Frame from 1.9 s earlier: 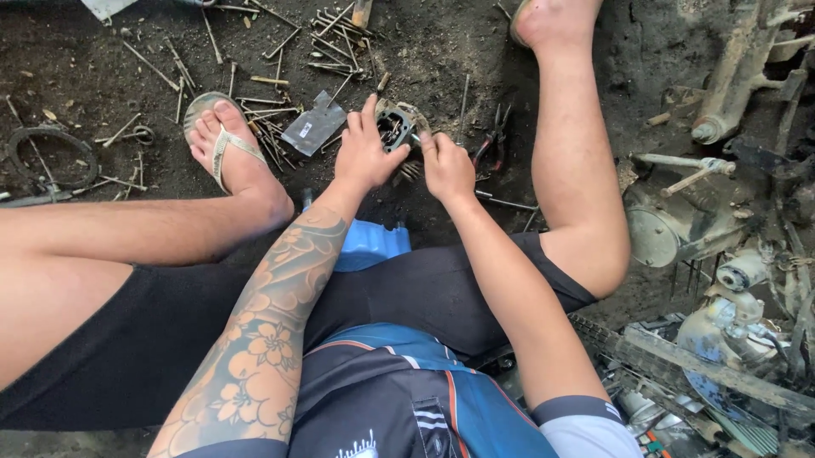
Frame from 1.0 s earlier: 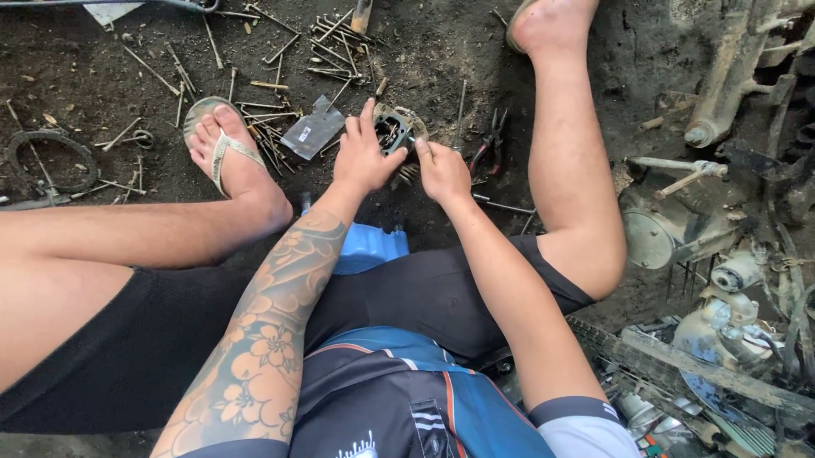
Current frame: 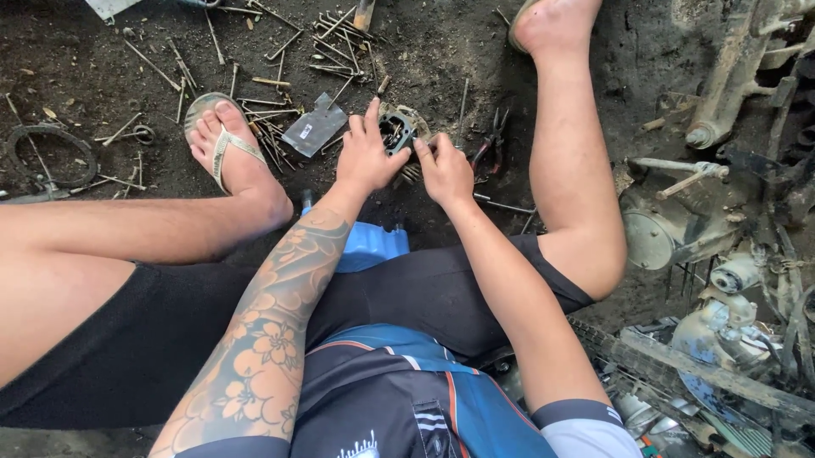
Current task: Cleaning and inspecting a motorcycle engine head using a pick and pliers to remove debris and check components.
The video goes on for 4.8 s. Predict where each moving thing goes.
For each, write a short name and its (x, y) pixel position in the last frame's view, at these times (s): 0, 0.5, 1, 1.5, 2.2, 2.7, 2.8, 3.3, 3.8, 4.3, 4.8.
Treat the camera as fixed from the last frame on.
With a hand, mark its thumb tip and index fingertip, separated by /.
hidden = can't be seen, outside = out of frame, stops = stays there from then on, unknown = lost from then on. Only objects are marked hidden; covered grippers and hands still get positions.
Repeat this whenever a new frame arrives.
left hand: (410, 153)/(374, 100) (411, 155)/(375, 102) (410, 153)/(374, 99) (409, 153)/(374, 100) (411, 154)/(377, 101) (411, 154)/(377, 101) (411, 154)/(377, 101) (413, 153)/(377, 100) (412, 154)/(376, 98) (410, 158)/(382, 100) (411, 161)/(402, 112)
right hand: (416, 141)/(425, 155) (422, 144)/(426, 155) (420, 141)/(423, 156) (420, 135)/(421, 157) (424, 135)/(425, 161) (419, 138)/(421, 154) (423, 134)/(421, 161) (416, 140)/(423, 162) (416, 147)/(416, 140) (423, 143)/(421, 154) (429, 152)/(426, 164)

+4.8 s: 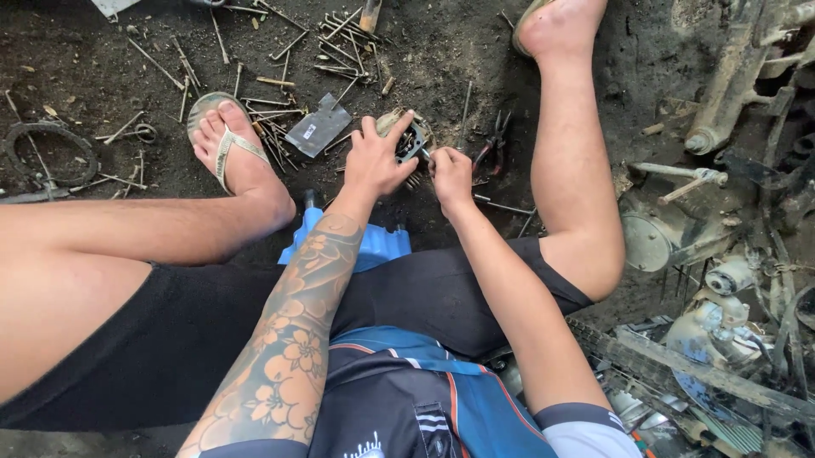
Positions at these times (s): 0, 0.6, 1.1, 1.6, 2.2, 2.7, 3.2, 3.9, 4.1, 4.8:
motorcycle engine cylinder head: (406, 136) (405, 135) (417, 145) (415, 164) (415, 164) (415, 164) (415, 164) (415, 164) (426, 163) (401, 127)
short silver bolt: (427, 156) (426, 151) (490, 213) (480, 265) (439, 310) (463, 308) (484, 221) (505, 132) (459, 79) (436, 57)
dark steel rocker shaft: hidden hidden (476, 198) (474, 261) (432, 310) (511, 347) (538, 360) hidden hidden hidden
left hand: (416, 162)/(407, 113) (417, 159)/(410, 115) (423, 177)/(421, 130) (466, 241)/(492, 233) (426, 290)/(415, 310) (418, 316)/(422, 297) (344, 267)/(347, 243) (404, 214)/(383, 147) (410, 208)/(401, 142) (386, 174)/(377, 115)
right hand: (433, 153)/(429, 165) (427, 144)/(440, 164) (503, 213)/(516, 233) (506, 284)/(516, 306) (444, 347)/(457, 352) (460, 351)/(468, 327) (534, 357)/(528, 352) (508, 164)/(504, 161) (461, 108)/(459, 96) (400, 150)/(406, 153)

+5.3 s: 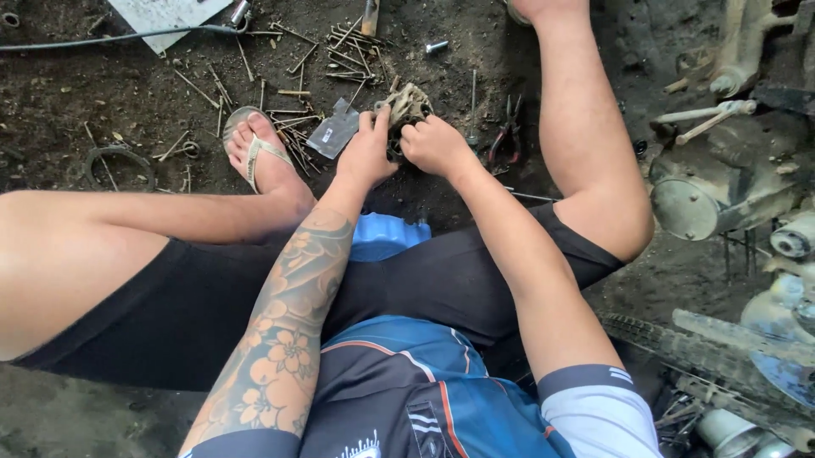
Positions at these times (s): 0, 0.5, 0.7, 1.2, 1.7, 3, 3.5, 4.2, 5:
motorcycle engine cylinder head: (405, 114) (409, 119) (421, 110) (408, 120) (408, 120) (393, 125) (388, 120) stops
small dark rocker arm: hidden (488, 129) (578, 240) hidden hidden hidden hidden hidden hidden
left hand: (393, 166)/(385, 110) (401, 161)/(393, 120) (398, 148)/(394, 139) (390, 132)/(387, 100) (397, 141)/(387, 141) (383, 167)/(370, 160) stops
right hand: (407, 141)/(411, 144) (476, 130)/(474, 125) (561, 226)/(559, 223) (533, 409)/(532, 411) (610, 268)/(611, 260) (413, 132)/(417, 114) (401, 127)/(403, 135) (393, 131)/(396, 137) (393, 132)/(401, 137)

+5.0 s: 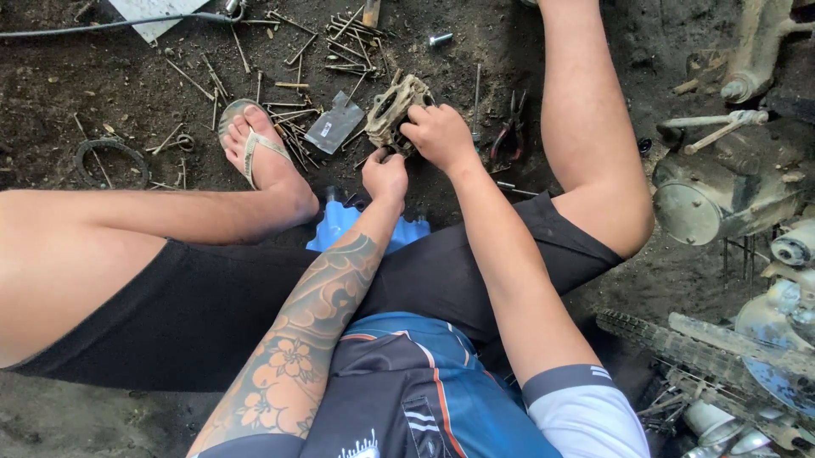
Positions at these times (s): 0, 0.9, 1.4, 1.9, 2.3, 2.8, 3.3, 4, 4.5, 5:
right hand: (405, 126)/(413, 131) (413, 127)/(412, 126) (402, 128)/(407, 133) (404, 127)/(410, 131) (408, 135)/(412, 125) (411, 131)/(414, 122) (411, 128)/(414, 121) (418, 128)/(417, 118) (438, 123)/(428, 116) (436, 120)/(433, 106)

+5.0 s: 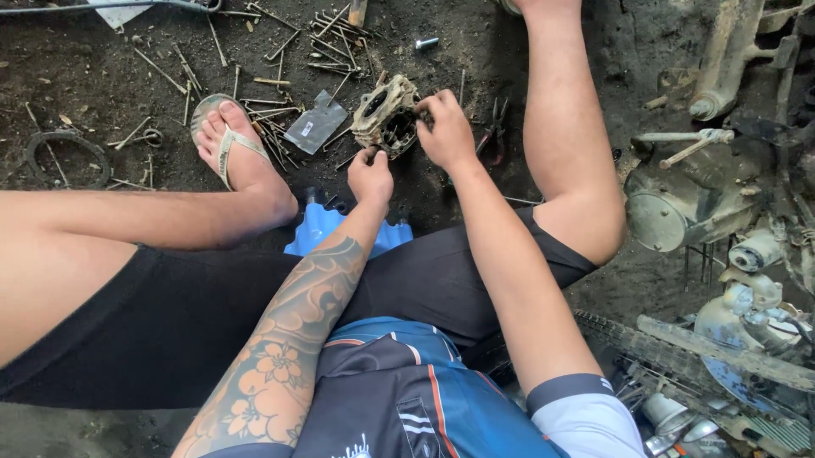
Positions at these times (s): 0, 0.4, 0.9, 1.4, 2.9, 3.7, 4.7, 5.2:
motorcycle engine cylinder head: (386, 117) (387, 116) (388, 121) (395, 114) (393, 109) (390, 108) (345, 177) (384, 110)
left hand: (381, 155)/(375, 151) (383, 159)/(370, 151) (383, 157)/(357, 127) (386, 154)/(375, 88) (390, 132)/(382, 124) (391, 129)/(379, 125) (322, 172)/(319, 153) (334, 141)/(326, 130)
right hand: (421, 123)/(418, 109) (421, 123)/(418, 108) (425, 130)/(425, 121) (426, 126)/(424, 103) (413, 117)/(410, 110) (417, 117)/(410, 108) (554, 265)/(555, 268) (604, 303)/(617, 308)

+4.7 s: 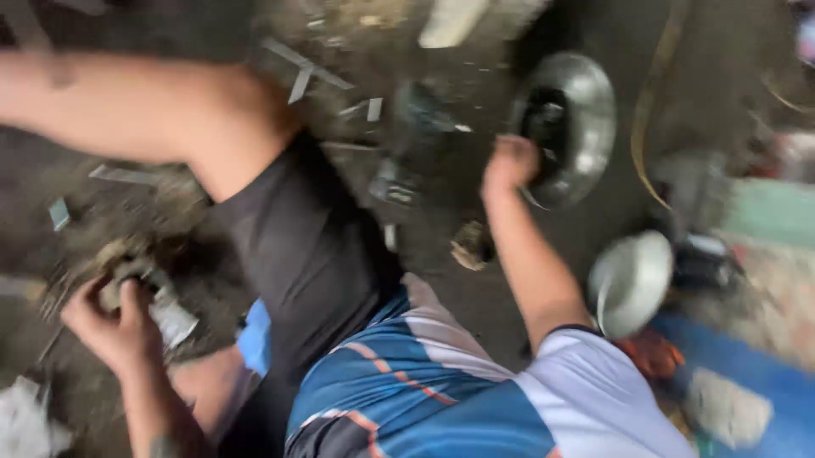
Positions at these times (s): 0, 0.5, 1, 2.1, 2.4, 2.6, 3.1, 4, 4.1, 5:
motorcycle engine cylinder head: (131, 276) (222, 143) (217, 144) (209, 148) (216, 147) stops
left hand: (131, 277)/(112, 265) (206, 205)/(198, 199) (222, 191)/(212, 184) (212, 200)/(201, 190) (224, 193)/(215, 181) (225, 191)/(217, 180) (233, 186)/(223, 179) (206, 188)/(209, 186) (207, 188)/(210, 186) (198, 197)/(200, 199)
right hand: (509, 145)/(512, 148) (537, 172)/(555, 167) (205, 155)/(208, 156) (197, 162)/(204, 162) (196, 162)/(204, 159) (194, 161)/(200, 160) (193, 161)/(196, 162) (192, 168)/(199, 162) (201, 165)/(200, 159) (211, 161)/(206, 154)

